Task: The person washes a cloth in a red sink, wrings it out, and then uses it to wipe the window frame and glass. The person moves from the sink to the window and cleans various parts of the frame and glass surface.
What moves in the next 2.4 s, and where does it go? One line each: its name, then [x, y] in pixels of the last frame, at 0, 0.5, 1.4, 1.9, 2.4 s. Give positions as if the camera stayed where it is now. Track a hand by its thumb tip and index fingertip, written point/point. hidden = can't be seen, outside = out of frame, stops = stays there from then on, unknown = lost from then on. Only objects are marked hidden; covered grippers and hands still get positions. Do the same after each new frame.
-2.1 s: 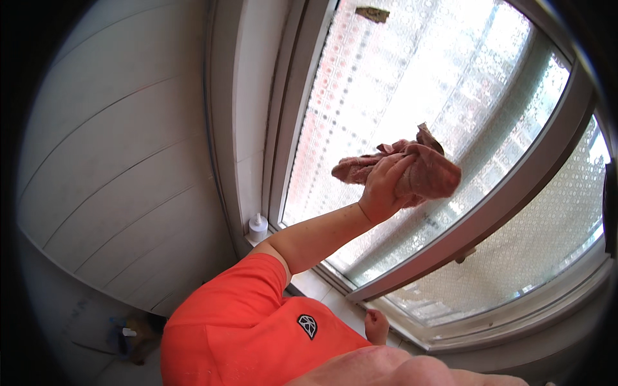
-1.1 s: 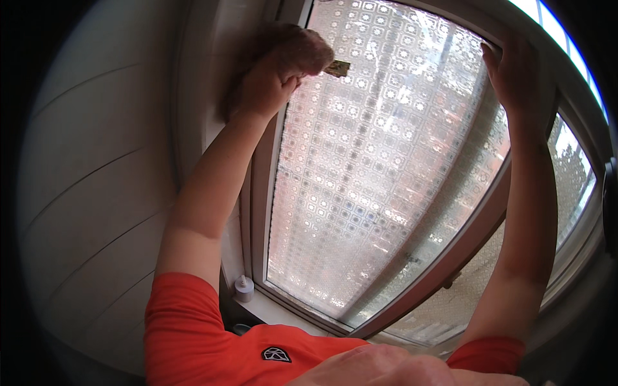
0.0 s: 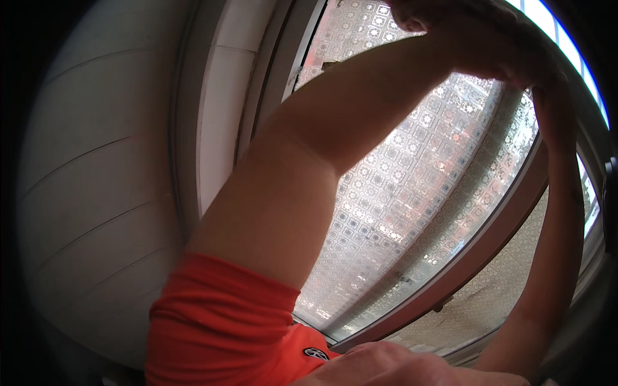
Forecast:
pink cloth: [454, 19] [328, 7] [456, 38] [300, 44] [274, 154]
left hand: [521, 78]/[531, 70] outside [525, 76]/[521, 63] outside [278, 165]/[285, 146]
right hand: [538, 81]/[540, 63] [539, 78]/[542, 63] [552, 79]/[555, 70] unknown

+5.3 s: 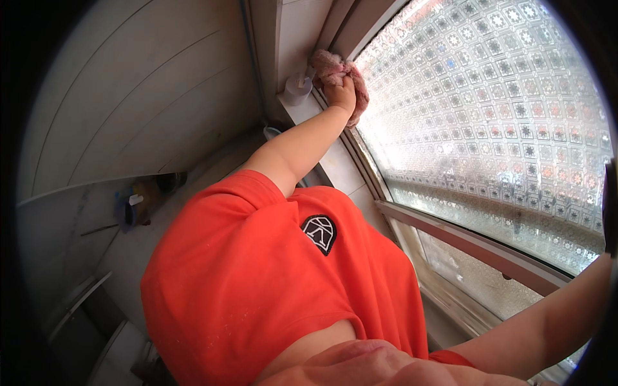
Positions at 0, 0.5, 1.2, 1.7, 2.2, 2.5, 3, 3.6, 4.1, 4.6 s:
pink cloth: [342, 77] [343, 105] [342, 163] [333, 103] [326, 105] [319, 103] [342, 107] [346, 112] [352, 166] [347, 159]
white pump bottle: [297, 88] [297, 88] [297, 88] [297, 88] [297, 88] [297, 88] [297, 88] [310, 85] [303, 91] [300, 92]
left hand: [347, 77]/[342, 71] [346, 95]/[342, 98] [347, 148]/[361, 158] [296, 152]/[301, 152] [290, 127]/[296, 123] [292, 136]/[296, 133] [289, 131]/[291, 124] [304, 92]/[311, 82] [296, 101]/[304, 85] [307, 158]/[317, 147]

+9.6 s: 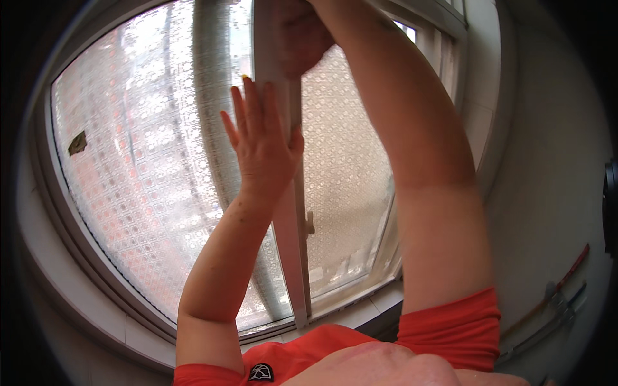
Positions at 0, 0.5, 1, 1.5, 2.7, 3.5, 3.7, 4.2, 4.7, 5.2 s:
pink cloth: [304, 41] [375, 38] [416, 34] [283, 25] [276, 162] [310, 319] [298, 321] [328, 329] [291, 346] [386, 312]
left hand: [292, 127]/[268, 84] [290, 126]/[266, 84] [295, 126]/[270, 84] [294, 138]/[269, 100] [244, 172]/[228, 140] [298, 333]/[304, 320] [289, 342]/[295, 330] [284, 361]/[288, 353] [277, 366]/[279, 358] [276, 373]/[276, 366]
right hand: outside outside outside outside [261, 75]/[266, 53] [311, 332]/[303, 320] [303, 328]/[295, 321] [332, 329]/[324, 321] [295, 353]/[287, 346] [381, 305]/[384, 303]

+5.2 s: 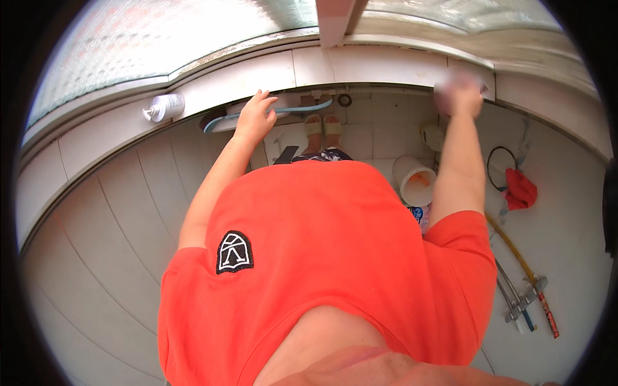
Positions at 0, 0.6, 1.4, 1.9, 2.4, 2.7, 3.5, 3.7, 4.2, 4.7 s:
pink cloth: [454, 93] [211, 90] [372, 74] [358, 64] [471, 80] [453, 75] [467, 72] [487, 65] [490, 70] [482, 68]
left hand: [271, 109]/[275, 99] [237, 130]/[236, 120] [255, 119]/[254, 107] [299, 89]/[306, 68] [345, 85]/[368, 68] [350, 76]/[371, 67] [346, 76]/[373, 67] [348, 77]/[373, 67] stops
right hand: [455, 81]/[459, 81] [219, 98]/[204, 88] [372, 71]/[373, 59] [354, 75]/[352, 66] [460, 79]/[466, 71] [449, 71]/[459, 65] [469, 70]/[479, 67] [483, 63]/[499, 62] [485, 67]/[500, 62] [480, 69]/[496, 63]

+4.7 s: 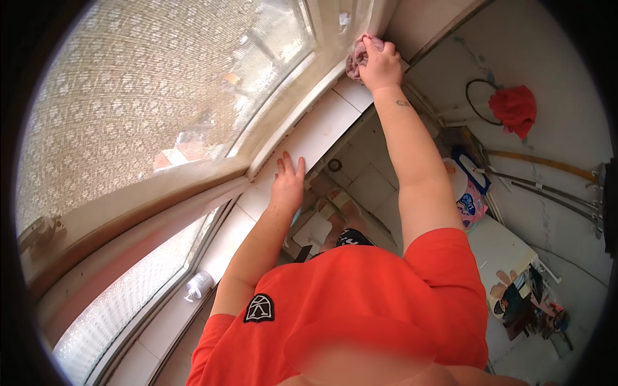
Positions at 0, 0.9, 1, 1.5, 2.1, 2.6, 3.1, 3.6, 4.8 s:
pink cloth: [361, 58] [360, 88] [359, 86] [314, 139] [278, 168] [279, 169] [292, 154] [244, 206] [306, 149]
left hand: [292, 184]/[298, 159] [291, 183]/[300, 157] [293, 182]/[300, 157] [284, 188]/[287, 168] [265, 211]/[265, 188] [264, 212]/[265, 185] [265, 214]/[265, 186] [275, 204]/[271, 183] [265, 216]/[262, 189]
right hand: [362, 60]/[363, 37] [353, 72]/[351, 55] [355, 73]/[352, 52] [309, 131]/[299, 104] [277, 176]/[261, 152] [281, 171]/[268, 146] [289, 158]/[275, 132] [249, 201]/[238, 174] [304, 143]/[297, 134]

